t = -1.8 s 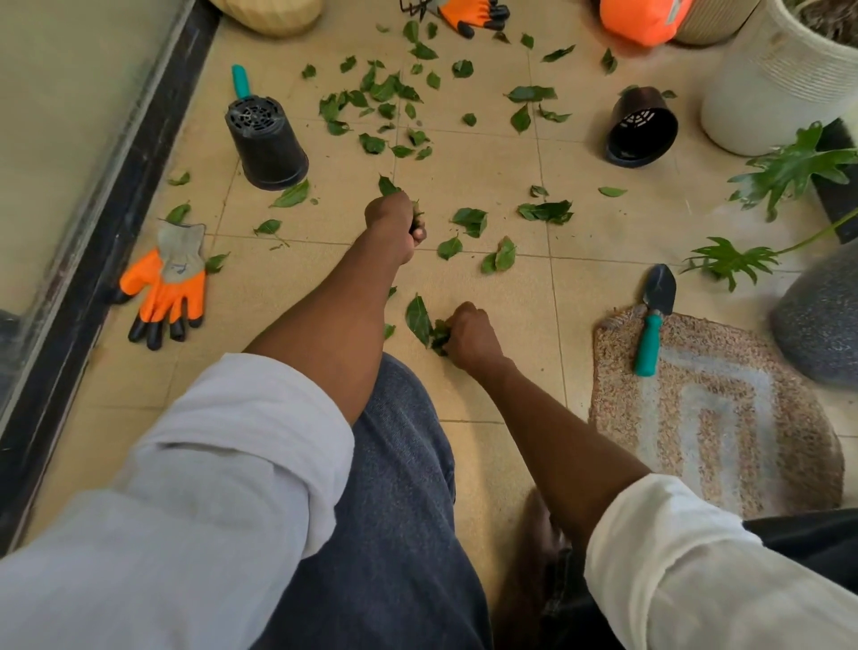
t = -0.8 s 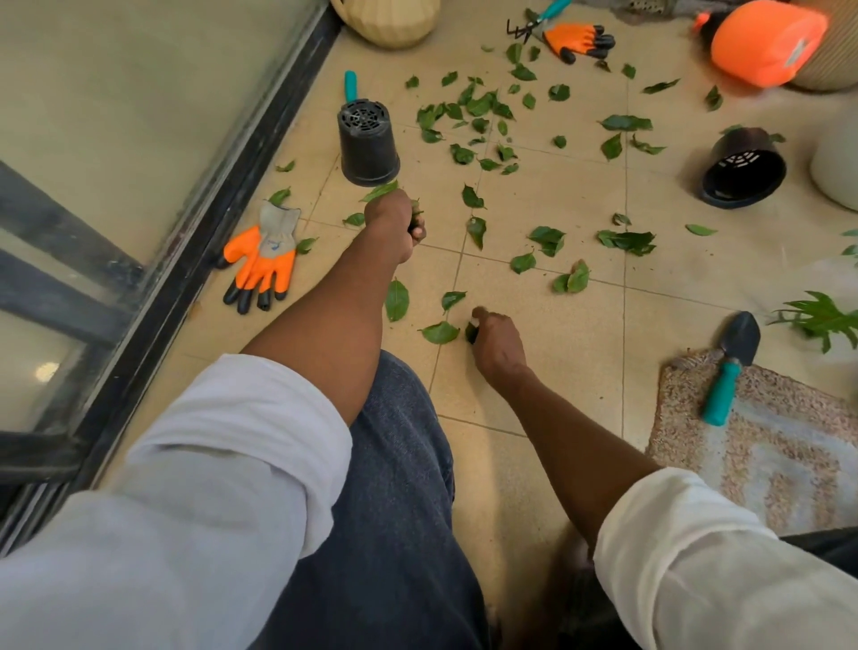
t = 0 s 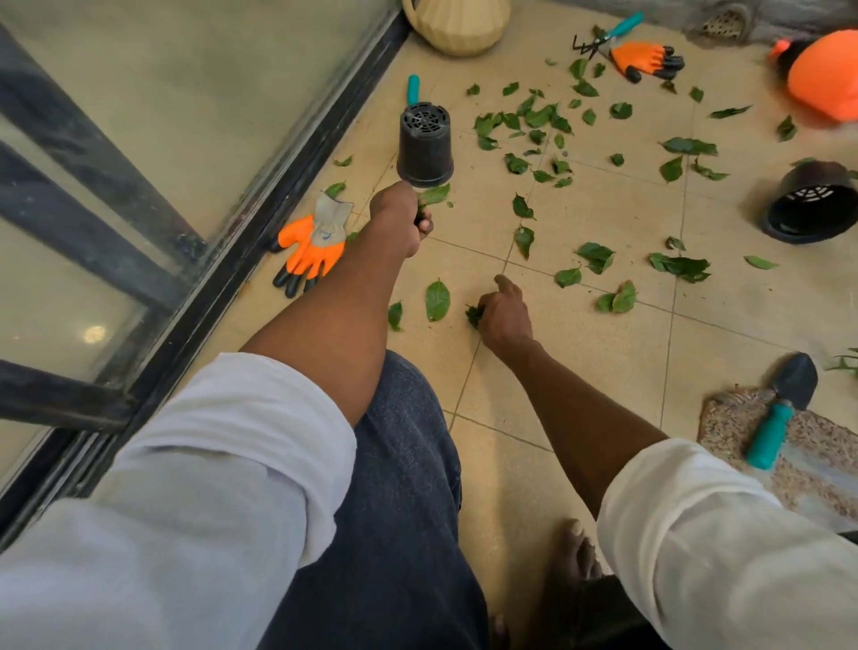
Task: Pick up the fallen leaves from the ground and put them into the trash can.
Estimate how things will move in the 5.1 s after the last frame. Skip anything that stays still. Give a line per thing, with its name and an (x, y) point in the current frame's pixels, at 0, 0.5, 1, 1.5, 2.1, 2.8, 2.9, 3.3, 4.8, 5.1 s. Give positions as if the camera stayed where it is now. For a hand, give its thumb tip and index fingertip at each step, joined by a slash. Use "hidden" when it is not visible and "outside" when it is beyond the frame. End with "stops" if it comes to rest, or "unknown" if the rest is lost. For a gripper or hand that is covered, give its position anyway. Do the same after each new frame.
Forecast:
bunch of green leaves: (420, 214) (378, 210) (324, 216) (342, 226) (432, 176) (364, 206) (362, 222) (360, 248) (447, 227) (406, 219)
small handful of green leaves: (475, 315) (430, 298) (413, 306) (390, 337) hidden hidden hidden hidden hidden hidden
left hand: (411, 206)/(420, 204) (367, 206)/(379, 202) (311, 212)/(321, 208) (333, 221)/(346, 216) (410, 119)/(442, 161) (364, 200)/(367, 194) (361, 218)/(362, 212) (357, 241)/(358, 236) (445, 210)/(452, 203) (405, 208)/(408, 200)
right hand: (486, 316)/(484, 313) (440, 305)/(441, 263) (419, 305)/(421, 300) (402, 327)/(392, 324) (432, 186)/(427, 173) (417, 180)/(412, 172) (415, 206)/(401, 186) (403, 239)/(398, 238) (454, 206)/(449, 204) (438, 201)/(429, 194)

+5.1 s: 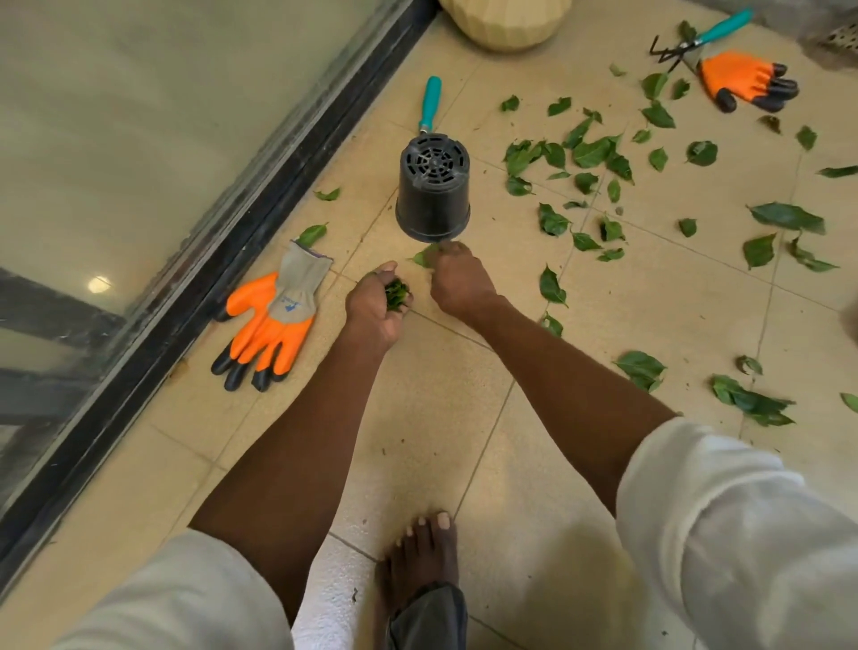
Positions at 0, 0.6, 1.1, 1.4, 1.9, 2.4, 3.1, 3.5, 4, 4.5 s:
bunch of green leaves: (395, 293) (301, 303) (305, 304) (318, 297) (390, 314) (474, 338) (491, 330) (444, 320) (434, 332) (529, 353)
left hand: (396, 279)/(401, 268) (287, 291)/(288, 290) (307, 281)/(309, 275) (319, 275)/(322, 270) (388, 271)/(408, 286) (489, 322)/(489, 319) (505, 315)/(507, 310) (451, 302)/(449, 299) (447, 307)/(445, 309) (556, 335)/(557, 333)
right hand: (441, 271)/(432, 256) (344, 229)/(329, 231) (324, 209)/(310, 198) (336, 214)/(326, 213) (391, 297)/(388, 293) (543, 354)/(534, 332) (561, 302)/(539, 297) (490, 276)/(489, 248) (463, 293)/(461, 283) (546, 356)/(542, 347)

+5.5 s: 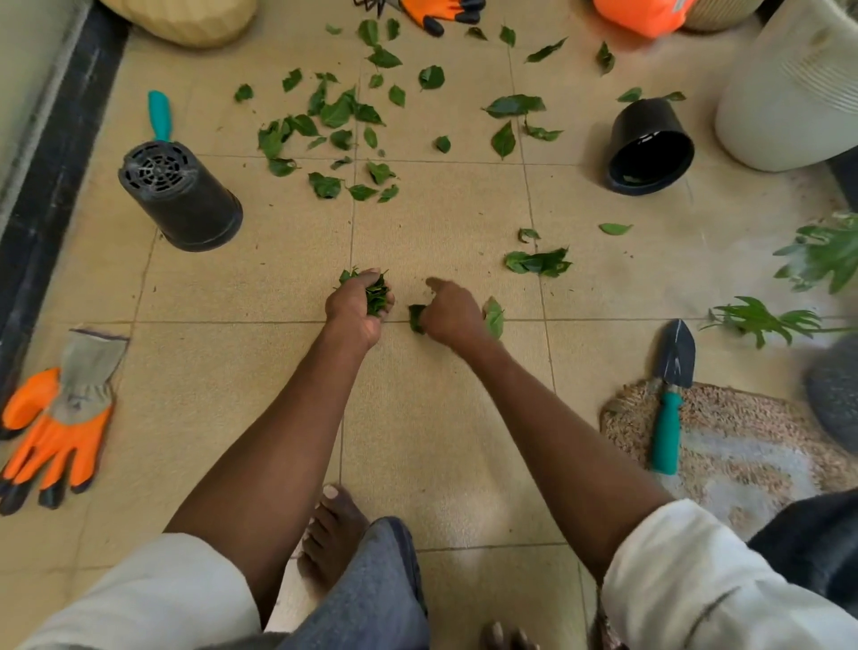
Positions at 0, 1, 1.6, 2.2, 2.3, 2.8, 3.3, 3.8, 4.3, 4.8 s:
bunch of green leaves: (374, 293) (427, 291) (458, 285) (460, 280) (458, 277) (463, 267) (499, 266) (495, 267) (446, 230) (344, 189)
long dark green leaf: (538, 261) (538, 261) (521, 269) (500, 264) (491, 271) (504, 239) (589, 220) (590, 233) (471, 195) hidden
broad green leaf: (417, 318) (466, 327) hidden hidden hidden hidden hidden hidden hidden hidden
left hand: (383, 278)/(385, 276) (436, 279)/(438, 274) (469, 273)/(471, 270) (468, 266)/(468, 264) (467, 265)/(467, 262) (475, 253)/(473, 251) (510, 251)/(508, 250) (504, 252)/(503, 250) (445, 187)/(440, 203) (355, 170)/(349, 171)
right hand: (430, 314)/(427, 297) (489, 326)/(485, 302) (547, 283)/(534, 269) (514, 275)/(507, 273) (511, 279)/(503, 280) (524, 245)/(516, 245) (608, 223)/(601, 223) (612, 239)/(604, 235) (467, 208)/(470, 201) (355, 187)/(348, 186)

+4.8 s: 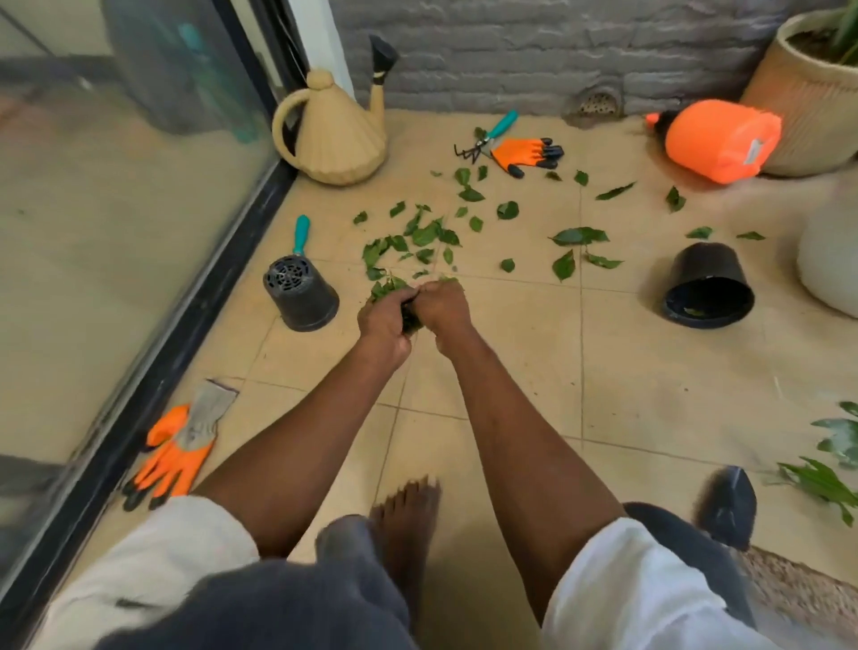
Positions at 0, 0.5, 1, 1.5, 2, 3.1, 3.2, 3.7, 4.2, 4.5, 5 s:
bunch of green leaves: (406, 308) (393, 320) (393, 319) (373, 322) (362, 321) (297, 352) (301, 351) (315, 346) (358, 317) (377, 299) (381, 298)
left hand: (416, 295)/(413, 294) (398, 309)/(394, 309) (397, 306)/(393, 307) (377, 308)/(374, 309) (366, 307)/(364, 307) (293, 338)/(289, 348) (299, 337)/(293, 347) (313, 331)/(308, 340) (360, 300)/(352, 308) (379, 282)/(371, 292) (384, 282)/(379, 291)
right hand: (414, 308)/(409, 306) (458, 297)/(459, 301) (459, 306)/(452, 299) (429, 309)/(426, 310) (394, 313)/(388, 311) (391, 311)/(395, 306) (390, 318)/(390, 315) (356, 314)/(380, 294) (415, 288)/(417, 273) (422, 279)/(420, 271) (418, 263)/(423, 255)

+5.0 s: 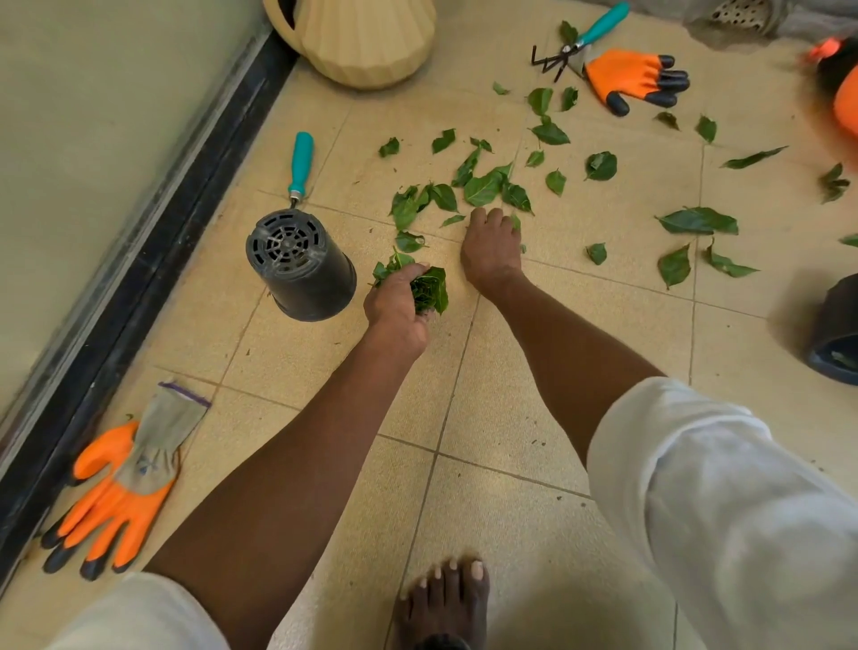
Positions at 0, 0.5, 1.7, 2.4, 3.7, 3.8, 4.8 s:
bunch of green leaves: (424, 287) (435, 287) (510, 292) (584, 292) (440, 287) (413, 288) (388, 273)
left hand: (433, 267)/(419, 272) (444, 269)/(428, 274) (524, 275)/(504, 277) (605, 276)/(579, 275) (450, 271)/(441, 271) (417, 270)/(407, 270) (395, 253)/(383, 259)
right hand: (477, 233)/(482, 221) (511, 227)/(522, 212) (597, 235)/(615, 236) (674, 262)/(681, 265) (480, 253)/(473, 239) (445, 251)/(436, 234) (461, 217)/(459, 198)

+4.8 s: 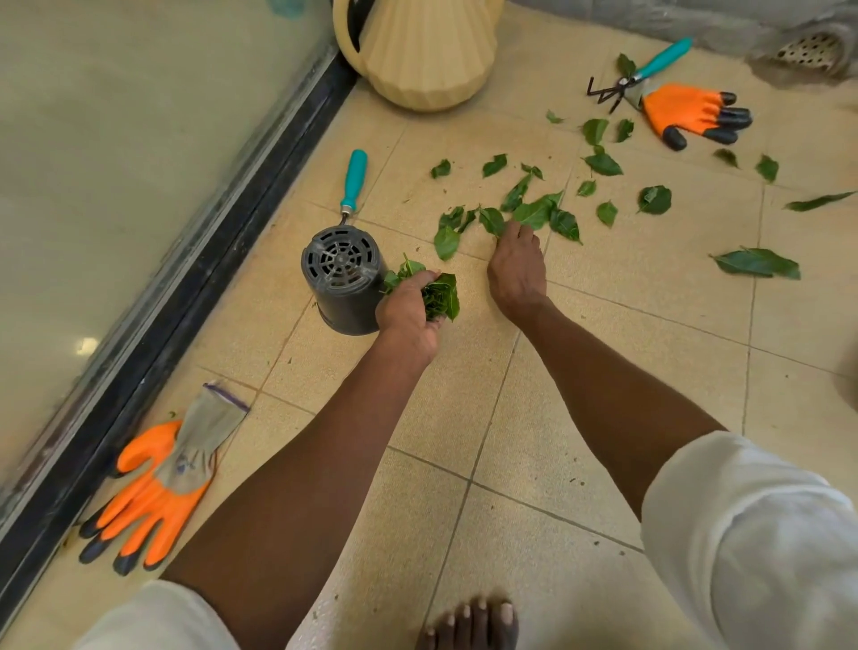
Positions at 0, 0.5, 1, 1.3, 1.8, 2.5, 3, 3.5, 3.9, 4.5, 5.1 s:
bunch of green leaves: (434, 293) (436, 292) (429, 294) (430, 300) (467, 344) hidden hidden hidden hidden hidden hidden
left hand: (444, 274)/(430, 279) (444, 274)/(432, 278) (434, 274)/(424, 277) (437, 282)/(421, 286) (479, 326)/(453, 311) unknown
right hand: (510, 241)/(509, 222) (509, 240)/(505, 221) (435, 238)/(454, 225) (470, 275)/(467, 261) (514, 298)/(487, 316) unknown

